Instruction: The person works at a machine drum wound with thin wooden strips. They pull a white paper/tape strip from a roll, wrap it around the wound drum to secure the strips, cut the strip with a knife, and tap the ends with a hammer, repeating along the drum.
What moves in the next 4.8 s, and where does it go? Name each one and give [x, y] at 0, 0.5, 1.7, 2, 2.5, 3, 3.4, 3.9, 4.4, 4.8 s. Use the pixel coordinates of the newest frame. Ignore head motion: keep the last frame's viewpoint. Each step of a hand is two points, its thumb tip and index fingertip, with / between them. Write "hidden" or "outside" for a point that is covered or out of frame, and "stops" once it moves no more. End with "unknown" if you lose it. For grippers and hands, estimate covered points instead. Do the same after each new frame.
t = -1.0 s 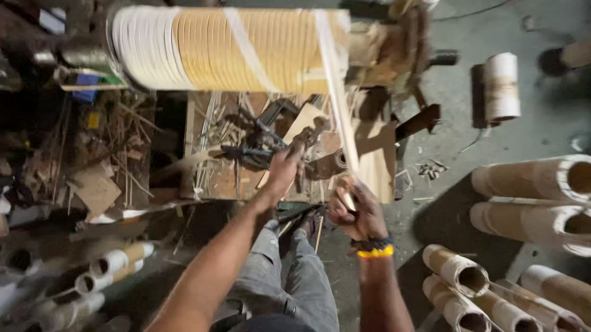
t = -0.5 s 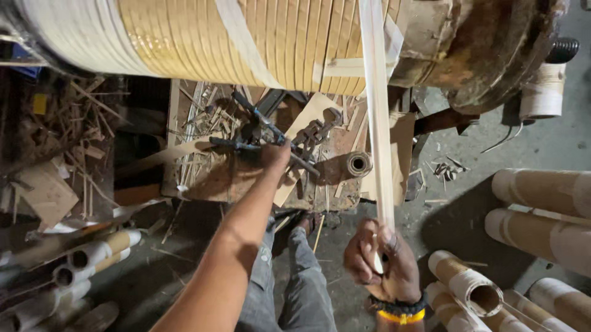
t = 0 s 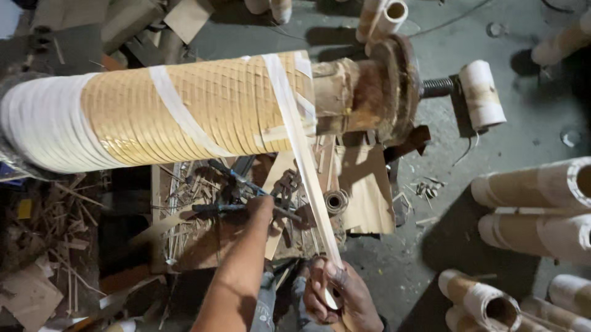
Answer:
metal hammer: hidden [231, 224] [215, 64] [252, 114] [278, 112] [253, 105] [225, 64] outside [182, 46] [168, 70]
white tape roll: [331, 296] [364, 292] [329, 259] [326, 256] [316, 258] [310, 253] [301, 239] [281, 199] [279, 203] [289, 203]
left hand: [265, 188]/[263, 197] [236, 208]/[238, 215] [216, 121]/[225, 139] [257, 136]/[250, 127] [263, 132]/[257, 125] [249, 129]/[241, 134] [223, 86]/[219, 112] [271, 14]/[247, 59] [180, 59]/[192, 108] [166, 88]/[176, 128]
right hand: [334, 262]/[321, 286] [363, 258]/[352, 283] [330, 233]/[322, 254] [326, 230]/[317, 249] [318, 231]/[309, 248] [310, 229]/[302, 247] [303, 212]/[295, 233] [290, 171]/[277, 193] [297, 163]/[273, 187] [298, 172]/[279, 187]

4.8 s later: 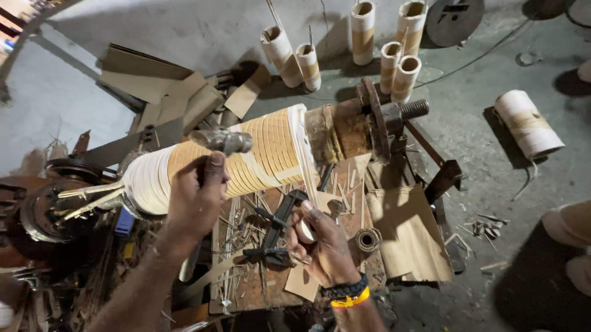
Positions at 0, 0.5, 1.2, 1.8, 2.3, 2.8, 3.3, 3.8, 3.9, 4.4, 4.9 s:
metal hammer: [219, 145] [252, 131] [257, 116] [276, 123] [241, 108] [272, 126] [240, 110] [273, 135] [257, 150] [284, 152] [253, 151]
white tape roll: [306, 231] [305, 222] [306, 228] [308, 226] [310, 243] [309, 251] [298, 251] [293, 252] [297, 258] [308, 277] [311, 280]
left hand: [217, 156]/[224, 180] [251, 143]/[252, 161] [262, 145]/[265, 150] [275, 142]/[267, 145] [269, 130]/[265, 152] [267, 146]/[257, 141] [280, 138]/[277, 144] [263, 161]/[263, 158] [270, 164]/[269, 160] [280, 173]/[276, 180] [258, 163]/[262, 176]
right hand: [310, 205]/[297, 218] [314, 199]/[297, 214] [316, 205]/[299, 217] [316, 204]/[302, 215] [318, 223]/[306, 238] [315, 228]/[304, 238] [309, 225]/[297, 240] [302, 231]/[289, 245] [305, 236]/[291, 250] [317, 253]/[306, 270] [320, 259]/[307, 272]

